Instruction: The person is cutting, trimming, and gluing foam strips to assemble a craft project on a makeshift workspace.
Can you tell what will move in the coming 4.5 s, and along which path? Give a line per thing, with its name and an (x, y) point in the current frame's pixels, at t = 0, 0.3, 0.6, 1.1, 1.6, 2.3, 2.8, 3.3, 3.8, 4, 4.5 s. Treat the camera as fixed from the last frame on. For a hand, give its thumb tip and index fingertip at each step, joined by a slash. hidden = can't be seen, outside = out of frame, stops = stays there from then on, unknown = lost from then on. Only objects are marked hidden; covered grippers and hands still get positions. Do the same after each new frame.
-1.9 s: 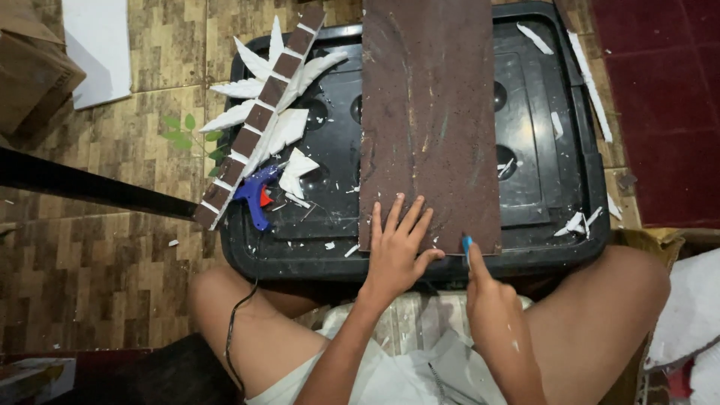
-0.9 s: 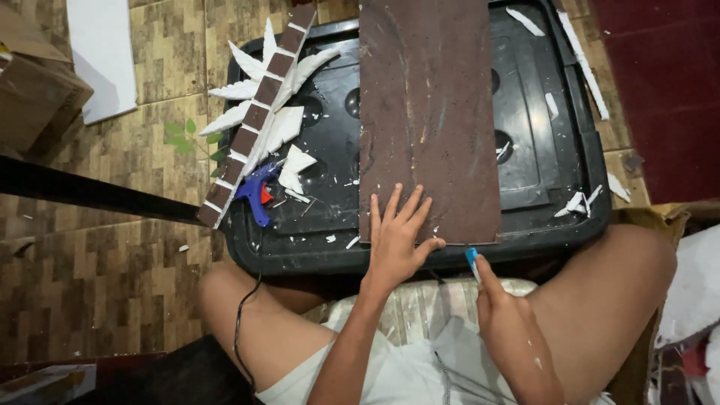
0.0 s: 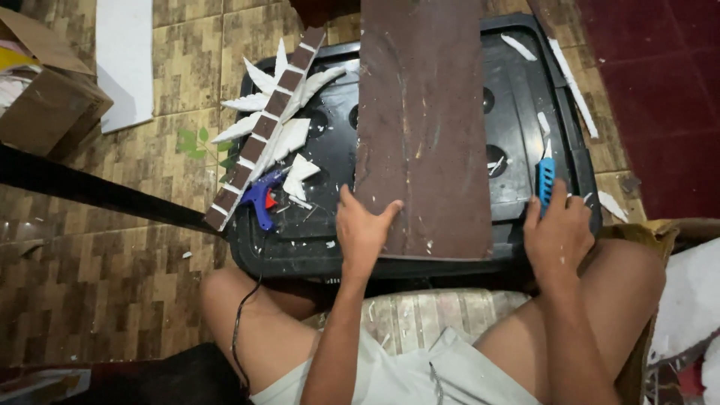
wide brown foam board: (422, 127) (429, 134) (437, 139) (435, 140) (433, 137) (431, 146) (430, 150) (430, 149) (429, 154) stops
left hand: (399, 205)/(344, 189) (363, 210)/(364, 228) (351, 215)/(370, 231) (345, 217)/(367, 221) (339, 216)/(364, 217) (339, 223)/(363, 224) (339, 224)/(362, 225) (339, 224)/(362, 229) (344, 223)/(369, 230) stops
right hand: (536, 201)/(558, 183) (493, 198)/(496, 194) (498, 187)/(476, 209) (493, 198)/(472, 209) (481, 211)/(465, 213) (477, 212)/(453, 208) (477, 214)/(446, 207) (477, 215)/(444, 203) (480, 228)/(447, 216) (480, 229)/(447, 217) (484, 224)/(446, 214)

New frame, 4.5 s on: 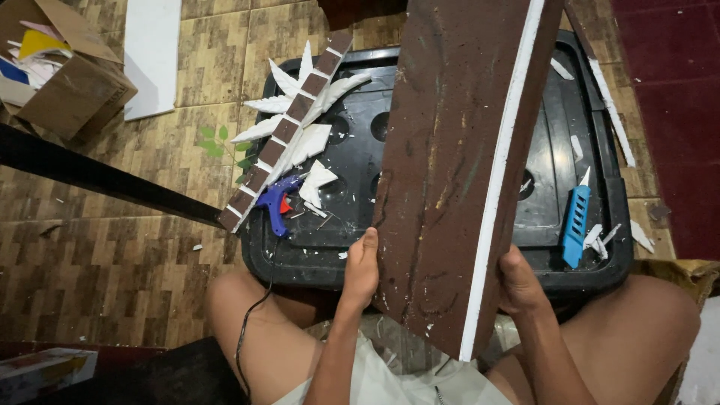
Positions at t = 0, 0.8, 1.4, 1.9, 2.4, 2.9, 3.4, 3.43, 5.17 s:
wide brown foam board: (459, 173) (464, 172) (465, 181) (464, 185) (468, 191) (438, 190) (394, 181) (376, 181) hidden
long brown foam strip: hidden hidden hidden hidden hidden hidden (468, 179) (476, 181) (532, 199)
left hand: (364, 236)/(391, 247) (365, 233)/(392, 241) (370, 232)/(396, 246) (377, 234)/(400, 252) (384, 234)/(406, 254) (365, 229)/(391, 244) (347, 227)/(369, 250) (342, 226)/(364, 245) (443, 269)/(489, 275)
right hand: (516, 253)/(474, 238) (520, 248)/(489, 236) (519, 252)/(493, 241) (516, 247)/(488, 236) (512, 252)/(486, 240) (495, 286)/(460, 248) (483, 325)/(462, 278) (501, 323)/(477, 279) outside/(473, 365)

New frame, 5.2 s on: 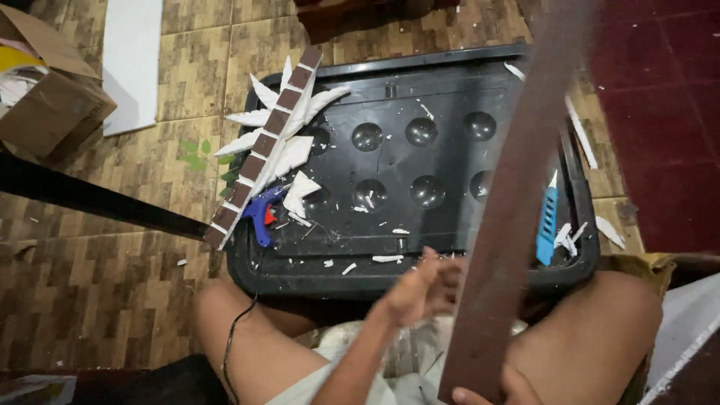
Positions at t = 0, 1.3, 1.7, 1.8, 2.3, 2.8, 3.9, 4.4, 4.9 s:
blue utility knife: (548, 222) (468, 236) (389, 225) (384, 224) (388, 228) (389, 232) (410, 224) (426, 220) (423, 220)
long brown foam strip: (515, 197) (443, 144) (439, 141) (441, 140) (442, 140) (442, 141) (402, 138) (411, 135) (454, 143)
left hand: (431, 264)/(475, 270) (384, 247)/(347, 216) (369, 249)/(338, 223) (370, 249)/(339, 223) (369, 250)/(338, 223) (368, 249)/(338, 223) (398, 263)/(354, 234) (411, 267)/(364, 238) (388, 258)/(361, 217)
right hand: (461, 398)/(463, 359) (474, 253)/(481, 235) (405, 243)/(399, 220) (403, 243)/(395, 221) (406, 245)/(400, 225) (404, 244)/(398, 227) (412, 240)/(414, 233) (428, 232)/(429, 228) (424, 236)/(430, 222)

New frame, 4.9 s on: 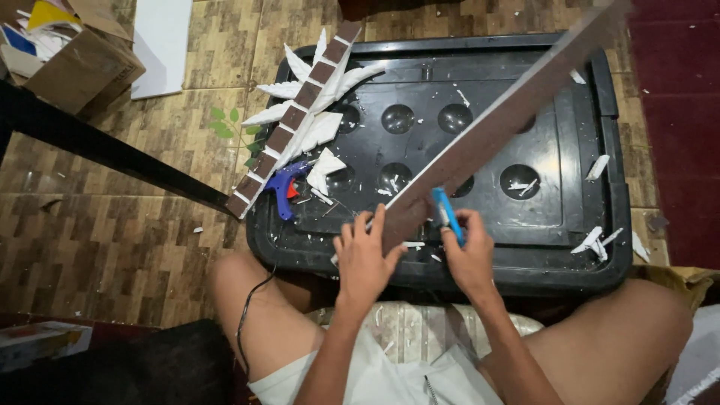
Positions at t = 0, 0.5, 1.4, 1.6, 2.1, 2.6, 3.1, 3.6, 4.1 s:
blue utility knife: (448, 215) (430, 198) (421, 193) (421, 192) (439, 215) (461, 241) (491, 209) (509, 187) (532, 208)
long brown foam strip: (486, 137) (501, 132) (498, 133) (499, 133) (502, 132) (504, 136) (524, 133) (553, 113) (541, 115)
left hand: (406, 251)/(382, 208) (405, 233)/(380, 197) (414, 226)/(388, 196) (414, 224)/(388, 198) (415, 223)/(386, 198) (414, 224)/(387, 198) (434, 258)/(401, 223) (373, 192)/(333, 173) (450, 211)/(434, 165)
right hand: (444, 232)/(452, 218) (437, 219)/(426, 196) (433, 210)/(427, 194) (433, 210)/(426, 192) (452, 235)/(443, 208) (472, 266)/(463, 235) (471, 205)/(476, 211) (467, 194)/(491, 197) (547, 193)/(522, 204)

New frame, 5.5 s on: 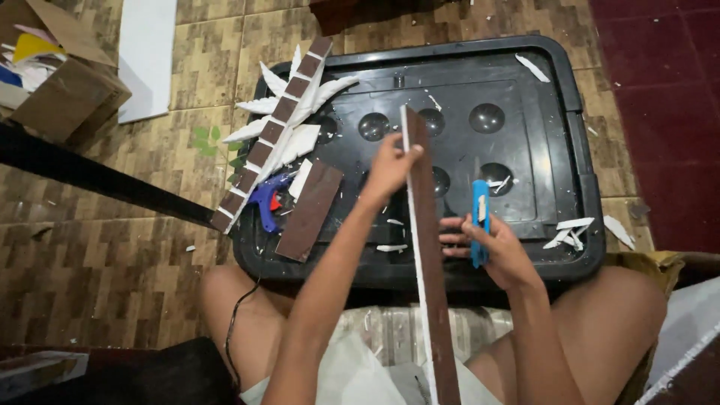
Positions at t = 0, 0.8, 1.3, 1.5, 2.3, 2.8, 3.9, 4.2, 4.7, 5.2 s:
blue utility knife: (480, 219) (484, 184) (444, 93) (436, 88) (432, 85) (427, 91) (422, 134) (422, 146) (419, 166) (418, 176)
long brown foam strip: (429, 264) (433, 227) (428, 227) stops
left hand: (419, 148)/(404, 136) (432, 138)/(420, 113) (429, 143)/(426, 114) (428, 144)/(425, 113) (426, 145)/(423, 112) (424, 140)/(424, 111) (422, 139)/(418, 115) stops
right hand: (468, 223)/(467, 225) (483, 197)/(478, 199) (453, 124)/(458, 117) (448, 120)/(452, 117) (446, 112)/(449, 122) (448, 123)/(452, 131) (449, 169)/(456, 174) (451, 182)/(456, 185) (449, 208)/(454, 205) (450, 226)/(455, 224)

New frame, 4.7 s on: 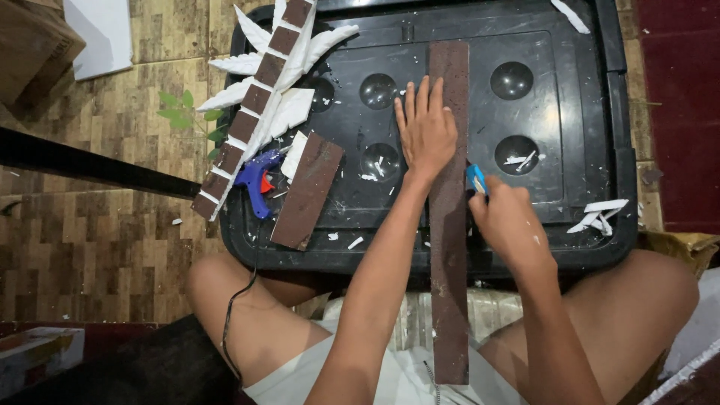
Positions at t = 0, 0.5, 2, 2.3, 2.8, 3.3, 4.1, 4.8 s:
blue utility knife: (478, 182) (483, 203) (598, 228) (606, 231) (629, 239) stops
long brown foam strip: (449, 214) (449, 214) (457, 221) (493, 190) (494, 184) (470, 202) (473, 214) (438, 226)
thin foam sliver: hidden hidden hidden hidden (560, 100) (522, 107) (711, 136) (680, 124)
left hand: (445, 109)/(440, 79) (445, 111)/(437, 80) (477, 235)/(441, 178) (500, 249)/(469, 177) (508, 256)/(469, 180) (485, 247)/(450, 183) (445, 300)/(430, 228) (412, 320)/(413, 247)
right hand: (480, 198)/(483, 191) (481, 220)/(485, 215) (512, 198)/(521, 187) (508, 197)/(506, 185) (519, 198)/(511, 188) (541, 190)/(528, 182) (603, 156)/(596, 128) (646, 152)/(659, 137)

